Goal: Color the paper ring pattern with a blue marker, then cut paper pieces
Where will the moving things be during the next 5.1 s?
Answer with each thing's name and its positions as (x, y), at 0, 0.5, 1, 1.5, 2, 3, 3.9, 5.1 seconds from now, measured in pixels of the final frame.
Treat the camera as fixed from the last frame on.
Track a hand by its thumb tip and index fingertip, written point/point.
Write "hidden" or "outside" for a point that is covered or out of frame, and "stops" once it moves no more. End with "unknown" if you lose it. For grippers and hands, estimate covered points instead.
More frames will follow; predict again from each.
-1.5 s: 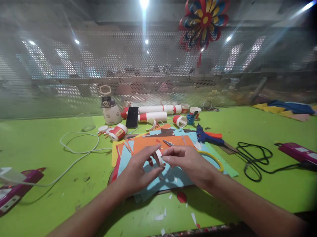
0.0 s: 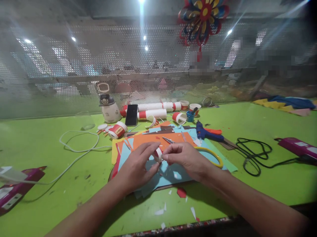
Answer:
scissors with red and yellow handles: (196, 149) (196, 149) (196, 149) (196, 149) (196, 149) (196, 149) (196, 149) (191, 158)
white paper cup base: (158, 155) (152, 150) (155, 151) (152, 148) (159, 156) (161, 152) (169, 159) (160, 143)
left hand: (156, 161)/(161, 145) (158, 157)/(157, 140) (161, 158)/(160, 142) (160, 155)/(153, 140) (163, 164)/(163, 147) (163, 165)/(161, 143) (160, 153)/(166, 146) (156, 140)/(161, 136)
right hand: (162, 158)/(164, 159) (173, 152)/(186, 158) (164, 161)/(156, 153) (165, 151)/(164, 152) (158, 159)/(160, 169) (165, 152)/(160, 155) (168, 149)/(161, 152) (183, 145)/(182, 149)

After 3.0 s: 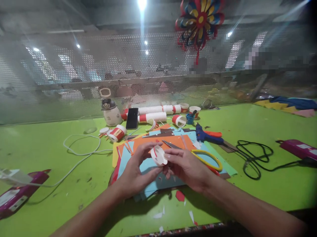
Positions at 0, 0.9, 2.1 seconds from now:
scissors with red and yellow handles: (192, 152) (192, 152) (189, 158)
white paper cup base: (159, 155) (167, 162) (158, 147)
left hand: (161, 168)/(159, 147) (157, 157)/(164, 149) (154, 144)/(159, 140)
right hand: (162, 156)/(158, 158) (166, 153)/(159, 155) (181, 148)/(180, 152)

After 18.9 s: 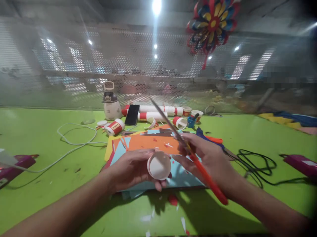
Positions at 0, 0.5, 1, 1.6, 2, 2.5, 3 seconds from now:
scissors with red and yellow handles: (189, 151) (174, 147) (177, 143) (175, 149) (176, 143) (180, 147) (177, 150)
white paper cup base: (159, 166) (157, 170) (158, 173) (160, 176) (154, 157) (143, 138) (141, 139)
left hand: (156, 152)/(169, 164) (156, 154)/(168, 167) (156, 157)/(169, 171) (156, 161)/(171, 170) (147, 145)/(165, 149) (140, 135)/(150, 132) (139, 134)/(148, 132)
right hand: (175, 155)/(175, 142) (163, 157)/(160, 149) (167, 157)/(163, 146) (163, 161)/(164, 150) (171, 150)/(168, 140) (166, 145)/(167, 143) (163, 149)/(163, 151)

